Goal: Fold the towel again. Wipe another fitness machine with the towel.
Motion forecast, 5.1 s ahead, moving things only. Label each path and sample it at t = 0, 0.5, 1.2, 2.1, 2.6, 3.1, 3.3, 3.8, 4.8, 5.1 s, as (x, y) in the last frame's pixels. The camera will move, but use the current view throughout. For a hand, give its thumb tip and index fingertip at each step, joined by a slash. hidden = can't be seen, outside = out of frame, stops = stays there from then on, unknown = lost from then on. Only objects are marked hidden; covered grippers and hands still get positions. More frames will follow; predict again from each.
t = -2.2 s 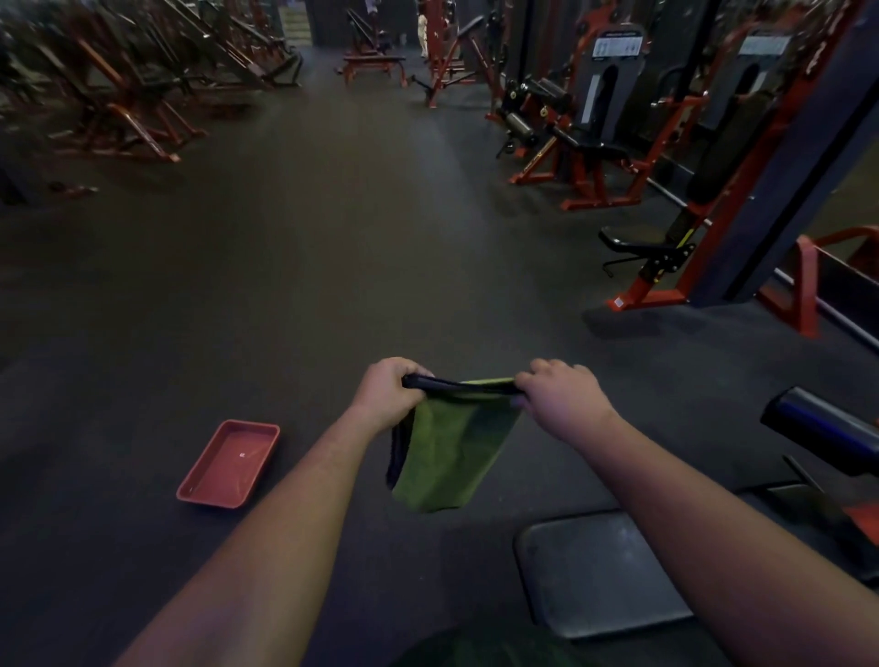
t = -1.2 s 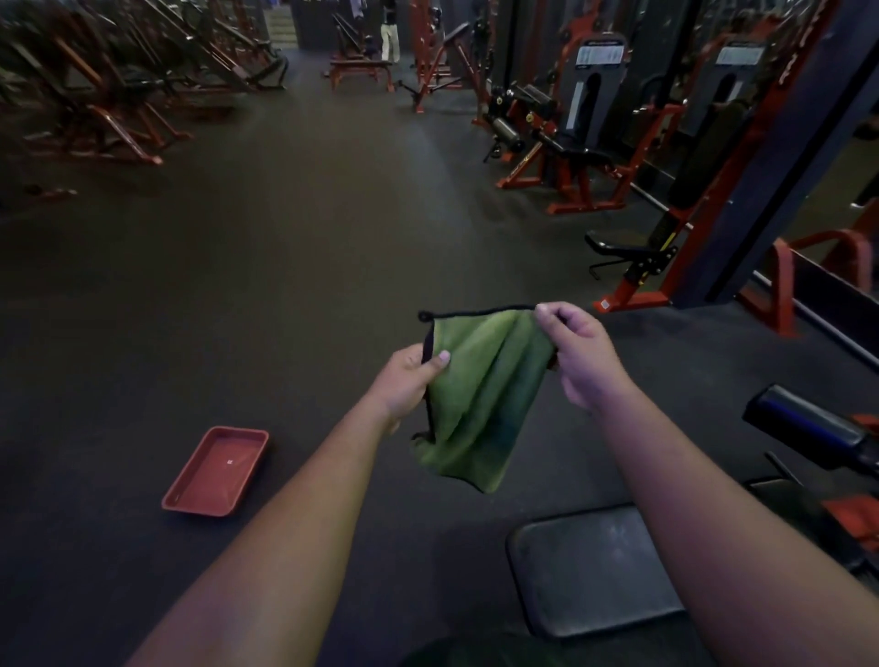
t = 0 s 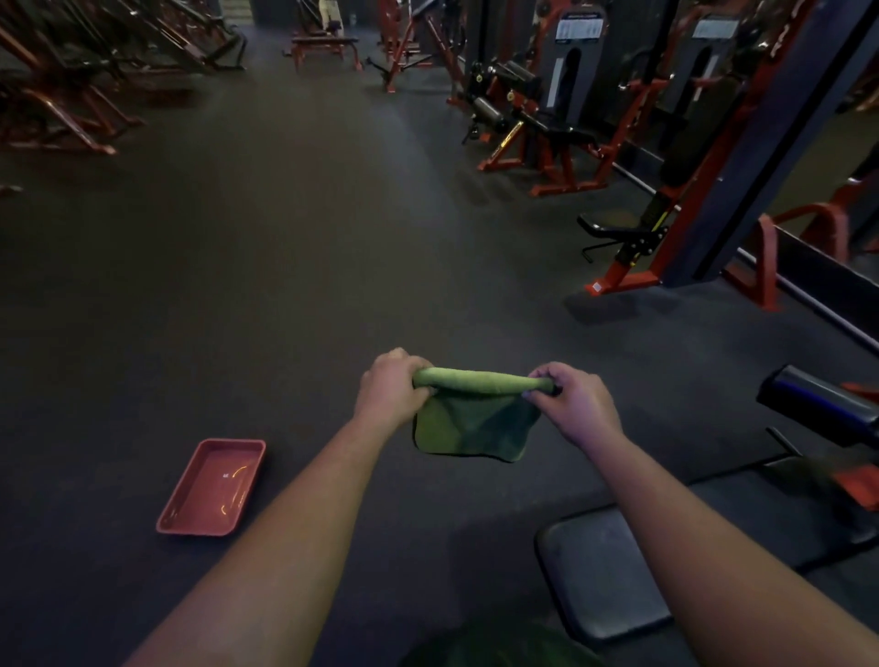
green towel with black trim: (477, 408) (526, 360) (588, 249) (613, 173) (610, 163) (628, 159) (631, 166) (620, 192) (630, 224) (622, 225)
left hand: (431, 390)/(432, 373) (485, 331)/(473, 314) (551, 231)/(543, 214) (593, 158)/(592, 144) (595, 158)/(597, 151) (616, 162)/(614, 164) (625, 165)/(620, 169) (624, 187)/(619, 196) (607, 218)/(611, 213) (607, 218)/(611, 213)
right hand: (527, 397)/(532, 387) (535, 321)/(541, 314) (598, 231)/(600, 229) (622, 161)/(624, 160) (620, 160)/(622, 158) (642, 151)/(646, 147) (644, 163)/(648, 161) (620, 187)/(630, 194) (629, 220)/(642, 224) (627, 222)/(639, 225)

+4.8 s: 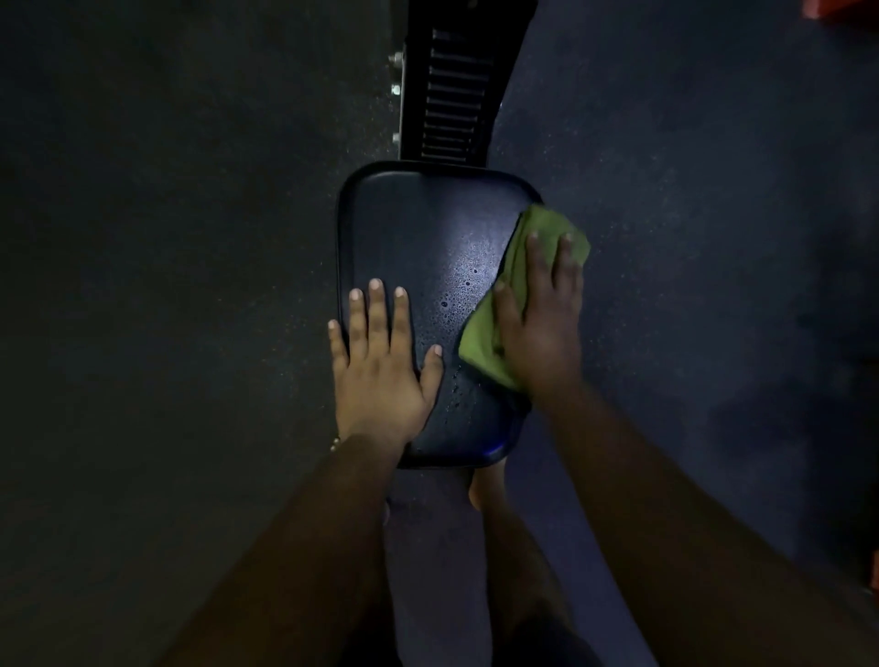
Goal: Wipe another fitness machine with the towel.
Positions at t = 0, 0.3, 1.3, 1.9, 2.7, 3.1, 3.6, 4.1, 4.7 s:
green towel with black trim: (519, 292) (515, 329) (475, 248) (443, 336) (393, 275) (477, 379) (440, 415) (424, 426) (397, 241)
left hand: (428, 346)/(388, 293) (427, 348)/(389, 294) (428, 346)/(379, 293) (417, 381)/(360, 340) (401, 462)/(346, 417) (404, 461)/(357, 404) (393, 466)/(331, 408) (364, 458)/(322, 411) (425, 396)/(378, 343)
right hand: (502, 282)/(538, 236) (499, 292)/(528, 245) (460, 269)/(447, 217) (442, 348)/(424, 285) (393, 304)/(375, 241) (473, 380)/(478, 315) (425, 447)/(426, 386) (450, 449)/(429, 394) (415, 252)/(407, 193)

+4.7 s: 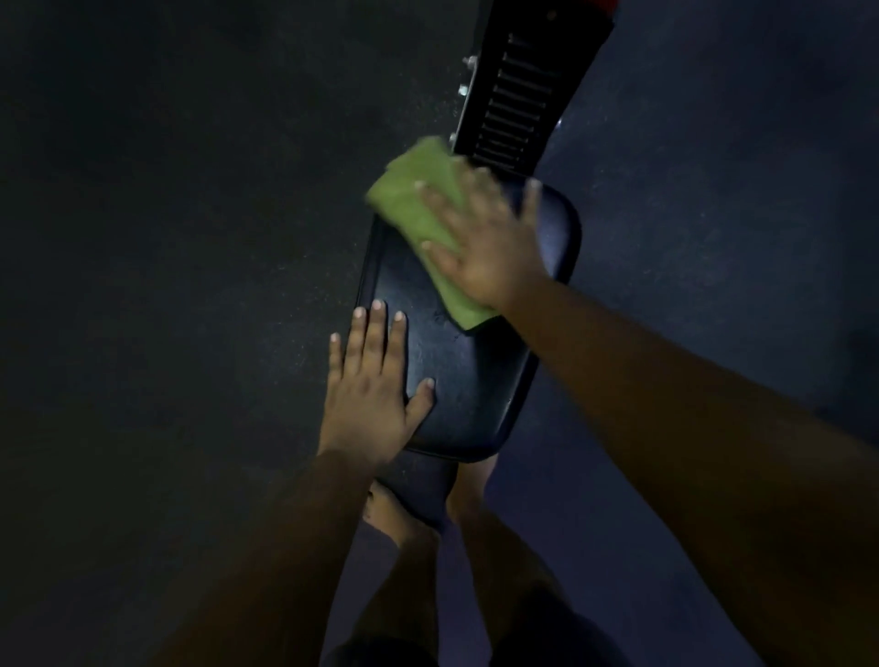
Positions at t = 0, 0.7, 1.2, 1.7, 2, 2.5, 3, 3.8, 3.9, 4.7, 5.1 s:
green towel with black trim: (431, 224) (498, 464) outside hidden hidden hidden hidden hidden hidden hidden hidden
left hand: (423, 379)/(391, 318) (384, 436)/(362, 329) unknown
right hand: (446, 238)/(451, 182) (494, 467)/(499, 405) unknown

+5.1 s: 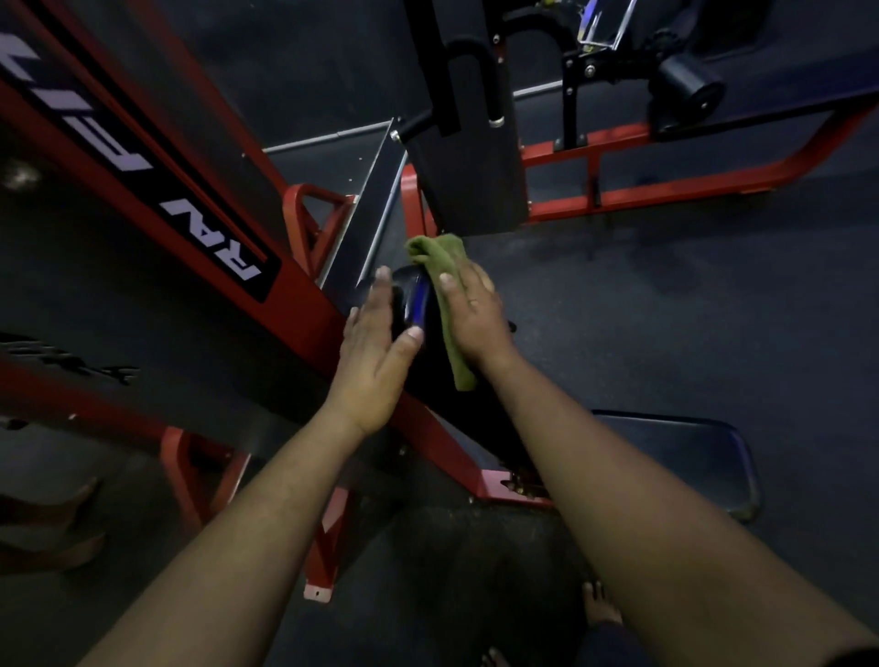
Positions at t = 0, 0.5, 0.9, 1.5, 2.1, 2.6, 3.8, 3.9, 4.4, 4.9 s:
green towel with black trim: (446, 300) (529, 439) (523, 427) (552, 589) outside hidden hidden hidden hidden hidden
left hand: (417, 330)/(389, 273) (433, 337)/(407, 282) (452, 375)/(392, 314) outside/(431, 639) outside unknown
right hand: (444, 275)/(447, 255) (526, 410)/(539, 410) (523, 434)/(517, 401) (554, 597)/(519, 559) outside unknown

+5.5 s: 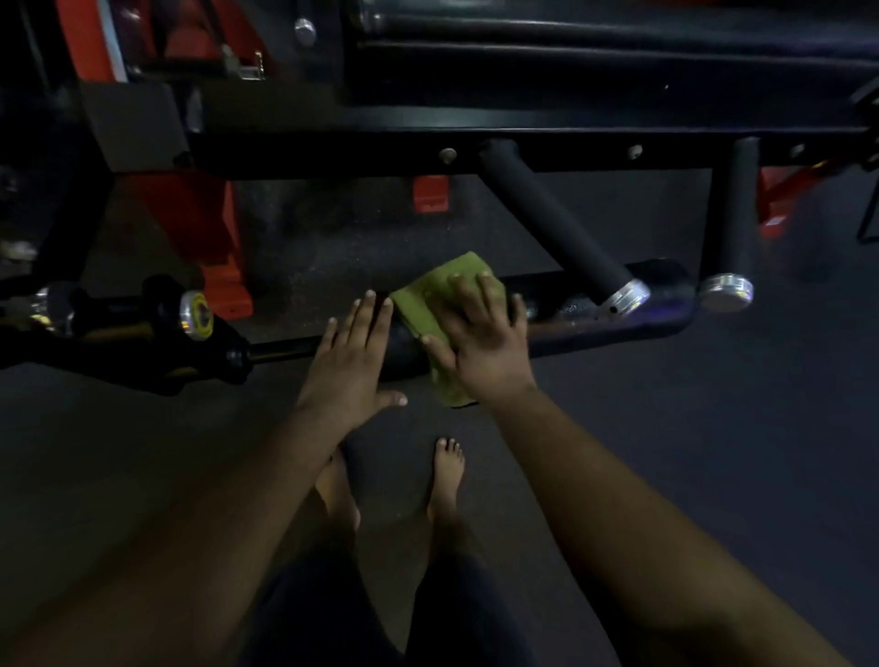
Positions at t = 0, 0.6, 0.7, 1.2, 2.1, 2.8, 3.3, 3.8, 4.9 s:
green towel with black trim: (445, 316) (528, 309) (619, 306) (507, 314) (596, 314) (509, 313) (545, 302) (596, 314) (639, 303)
left hand: (407, 396)/(377, 297) (402, 388)/(380, 293) (401, 386)/(380, 291) (405, 379)/(384, 272) (401, 380)/(376, 283) (404, 377)/(385, 280) (393, 396)/(384, 297) (399, 392)/(387, 295) (402, 386)/(378, 292)
right hand: (441, 334)/(448, 297) (531, 312)/(545, 284) (583, 303)/(605, 272) (505, 330)/(517, 294) (580, 306)/(603, 280) (513, 312)/(525, 292) (523, 304)/(547, 289) (592, 312)/(609, 290) (582, 299)/(619, 287)

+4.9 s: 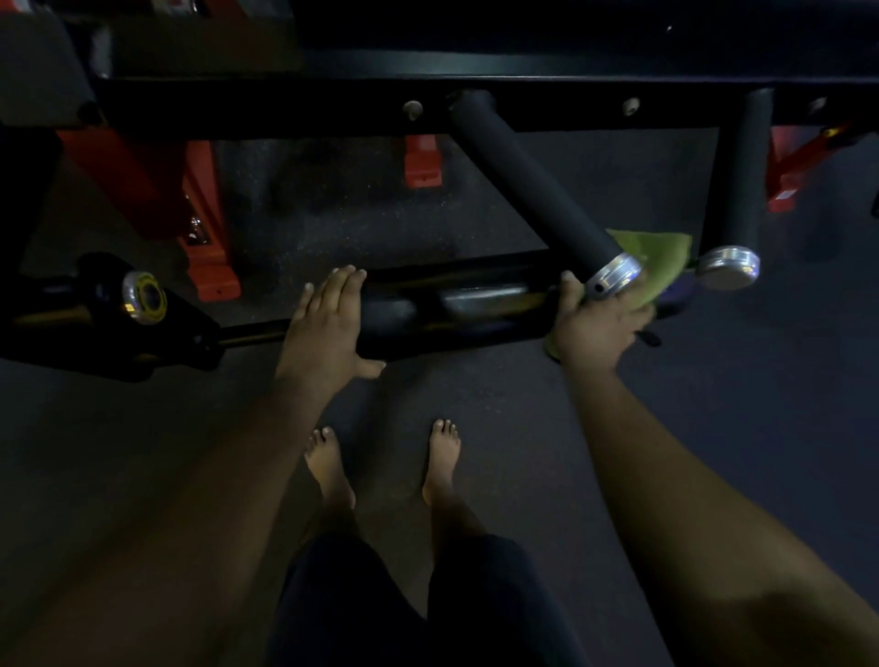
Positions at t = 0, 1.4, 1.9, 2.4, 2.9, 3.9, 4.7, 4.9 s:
green towel with black trim: (635, 282) (877, 508) outside outside outside outside outside outside
left hand: (381, 371)/(354, 271) (815, 548)/(809, 413) outside (867, 79)/outside (830, 75)/(675, 47) (827, 70)/(678, 35) outside outside
right hand: (573, 278)/(613, 264) (852, 519)/outside outside outside outside outside outside outside

